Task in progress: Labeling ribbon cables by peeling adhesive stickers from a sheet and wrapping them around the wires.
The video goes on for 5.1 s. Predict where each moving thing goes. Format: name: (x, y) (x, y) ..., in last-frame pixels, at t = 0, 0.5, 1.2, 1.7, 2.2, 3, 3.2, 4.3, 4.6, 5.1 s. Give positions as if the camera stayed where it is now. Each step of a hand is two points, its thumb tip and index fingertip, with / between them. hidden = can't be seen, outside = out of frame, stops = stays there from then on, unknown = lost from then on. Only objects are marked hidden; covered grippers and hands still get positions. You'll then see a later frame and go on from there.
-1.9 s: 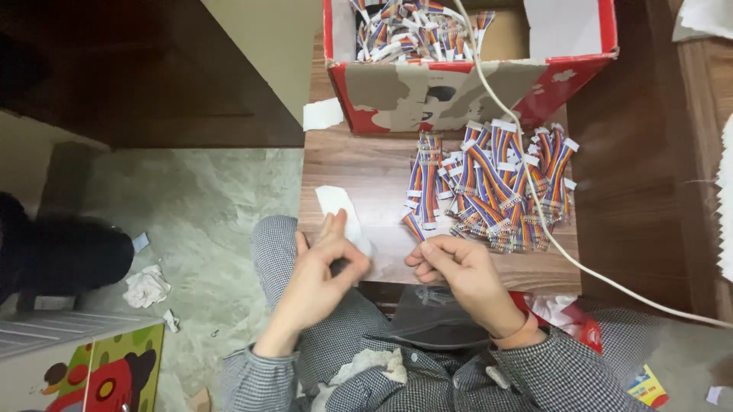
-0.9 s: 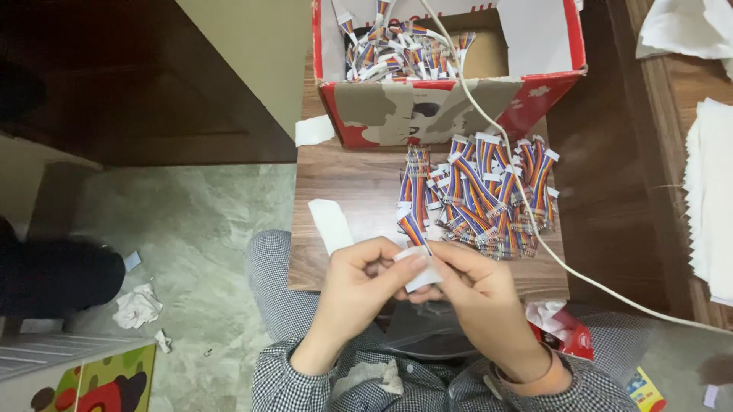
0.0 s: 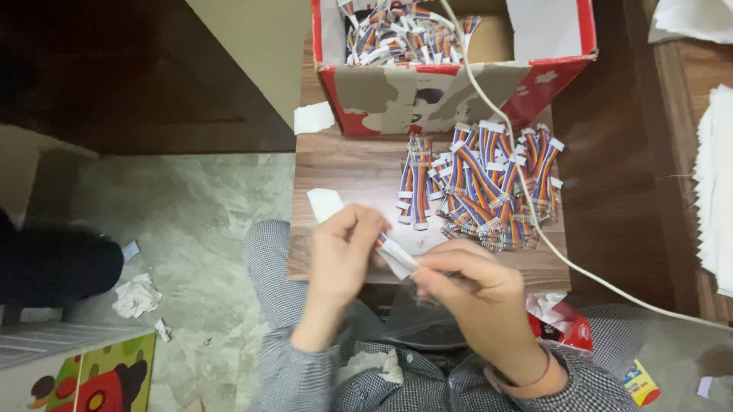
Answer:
rainbow ribbon cable: (401, 256) (398, 286) (424, 305) (412, 309) (404, 300) (407, 294) (371, 156) hidden hidden hidden
white adhesive label: (396, 259) (399, 270) (420, 307) (411, 309) (403, 299) hidden hidden hidden hidden hidden
rainbow ribbon cable: (479, 174) (479, 174) (479, 174) (479, 174) (479, 174) (479, 174) (479, 174) (408, 241) (411, 302) (407, 246)
left hand: (377, 221)/(387, 229) (374, 310)/(406, 284) (414, 319)/(411, 311) (412, 320)/(405, 315) (405, 307)/(402, 300) (419, 305)/(434, 293) (405, 172)/(383, 172) (406, 229)/(409, 238) (415, 296)/(409, 300) (315, 231)/(314, 225)
right hand: (420, 283)/(418, 266) (425, 302)/(414, 294) (435, 316)/(422, 304) (433, 323)/(425, 313) (420, 322)/(414, 302) (425, 303)/(401, 301) (439, 250)/(428, 229) (420, 248)/(417, 243) (417, 309)/(410, 316) (407, 250)/(401, 246)

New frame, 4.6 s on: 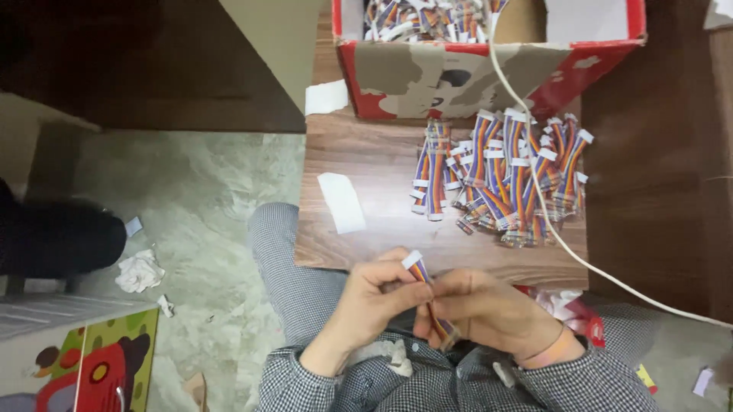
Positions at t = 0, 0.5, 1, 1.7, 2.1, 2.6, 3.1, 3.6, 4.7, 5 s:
rainbow ribbon cable: (431, 298) (426, 238) (427, 239) (426, 240) (428, 237) (431, 235) (435, 228) (422, 258) (469, 237) (466, 231)
white adhesive label: hidden hidden hidden hidden hidden (353, 217) (384, 269) (410, 174) (431, 239) (428, 242)
left hand: (433, 291)/(426, 294) (329, 217)/(328, 211) (331, 208)/(331, 210) (338, 212)/(339, 217) (360, 227)/(361, 228) (350, 221)/(352, 225) (378, 261)/(375, 257) (415, 242)/(396, 177) (435, 268)/(383, 177) (408, 250)/(412, 237)
right hand: (433, 305)/(425, 311) (423, 242)/(417, 238) (422, 243)/(416, 238) (421, 243)/(417, 239) (424, 241)/(418, 238) (430, 234)/(422, 232) (436, 231)/(429, 228) (432, 257)/(420, 266) (479, 244)/(459, 253) (472, 242)/(452, 237)

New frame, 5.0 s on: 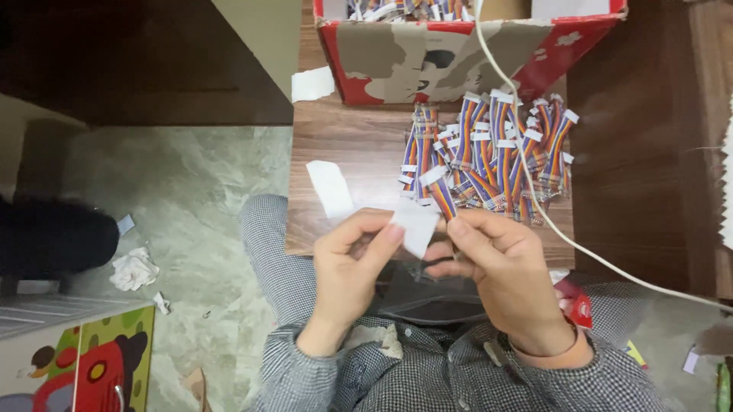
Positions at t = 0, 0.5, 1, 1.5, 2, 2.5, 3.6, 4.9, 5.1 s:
rainbow ribbon cable: (451, 215) (428, 225) (424, 231) (426, 258) (445, 272) (447, 286) (437, 273) hidden hidden
white adhesive label: (415, 228) (425, 235) (414, 234) (426, 240) (439, 273) (444, 287) (437, 274) hidden hidden
left hand: (396, 236)/(398, 224) (428, 235)/(419, 232) (424, 237)/(412, 237) (408, 276)/(431, 256) (429, 294)/(417, 290) (428, 301)/(427, 292) (439, 290)/(456, 266) (462, 161)/(468, 131) (493, 236)/(498, 219)
right hand: (458, 226)/(439, 222) (441, 245)/(432, 225) (440, 247)/(435, 232) (450, 271)/(446, 259) (452, 290)/(441, 247) (455, 292)/(441, 279) (445, 292)/(425, 290) (498, 229)/(476, 199) (492, 195)/(460, 183)

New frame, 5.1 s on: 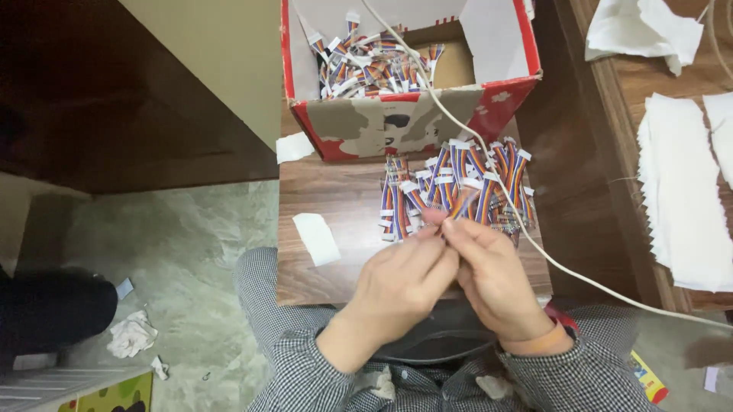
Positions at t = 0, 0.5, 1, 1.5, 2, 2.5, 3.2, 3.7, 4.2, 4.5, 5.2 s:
rainbow ribbon cable: (454, 215) (397, 275) (391, 280) (386, 283) (394, 269) (394, 268) stops
left hand: (450, 265)/(452, 250) (384, 246)/(395, 232) (377, 257)/(380, 220) (320, 267)/(318, 260) (303, 241)/(301, 244) (295, 247)/(288, 236) (302, 246)/(304, 248) (303, 244)/(301, 244) (305, 248)/(307, 251) (302, 243)/(303, 243) (310, 248)/(295, 231)
right hand: (451, 228)/(424, 219) (404, 288)/(383, 302) (400, 300)/(382, 312) (393, 293)/(384, 305) (394, 275)/(388, 279) (395, 273)/(389, 277) (396, 275)/(389, 278) (398, 272)/(391, 275) stops

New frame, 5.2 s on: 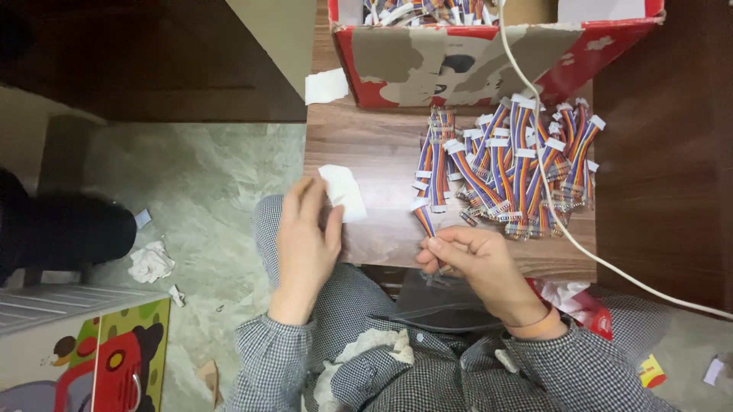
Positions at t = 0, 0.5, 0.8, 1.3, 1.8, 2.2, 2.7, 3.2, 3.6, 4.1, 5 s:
rainbow ribbon cable: (432, 235) (431, 233) (433, 232) (447, 250) (452, 241) (443, 236) (446, 257) (448, 287) (454, 298) (444, 289) (433, 267)
white adhesive label: hidden (352, 210) (371, 240) (414, 271) (437, 265) (431, 251) (439, 254) (442, 270) (455, 295) (441, 288) (433, 267)
left hand: (338, 207)/(323, 188) (361, 236)/(358, 230) (363, 254)/(358, 237) (421, 273)/(372, 178) (448, 263)/(441, 258) (444, 252)/(437, 248) (421, 226)/(429, 243) (432, 298)/(431, 299) (454, 345)/(442, 314) (434, 296)/(437, 286) (454, 282)/(419, 288)
right hand: (432, 240)/(422, 240) (433, 239)/(423, 238) (434, 236)/(423, 237) (454, 261)/(436, 269) (459, 265)/(441, 243) (459, 272)/(434, 255) (461, 277)/(460, 265) (461, 302)/(467, 296) (473, 305)/(464, 288) (454, 315)/(446, 283) (447, 303)/(427, 297)

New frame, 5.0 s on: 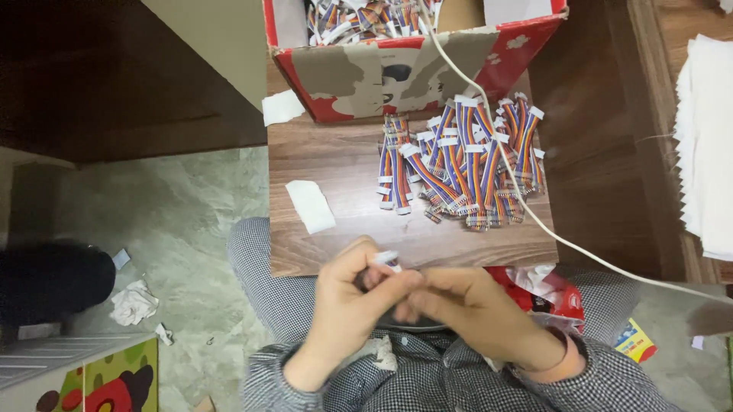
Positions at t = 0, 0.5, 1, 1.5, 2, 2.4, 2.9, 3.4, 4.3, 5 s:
rainbow ribbon cable: (396, 270) (390, 260) (356, 203) hidden hidden hidden hidden hidden hidden hidden
rainbow ribbon cable: hidden hidden hidden (436, 187) (394, 252) (383, 279) (394, 242) (394, 242) (388, 244) (424, 229)
left hand: (415, 282)/(382, 292) (420, 271)/(392, 284) (379, 207)/(415, 234) (371, 167)/(382, 131) (395, 226)/(402, 198) (382, 280)/(389, 270) (295, 235)/(292, 226) (297, 224)/(298, 222) (295, 221)/(300, 222) (294, 217)/(287, 209)
right hand: (415, 302)/(396, 300) (411, 293)/(399, 289) (411, 265)/(395, 263) (434, 196)/(440, 194) (399, 271)/(381, 289) (391, 284)/(375, 309) (392, 244)/(384, 254) (394, 246)/(388, 252) (387, 246)/(381, 256) (408, 247)/(411, 236)

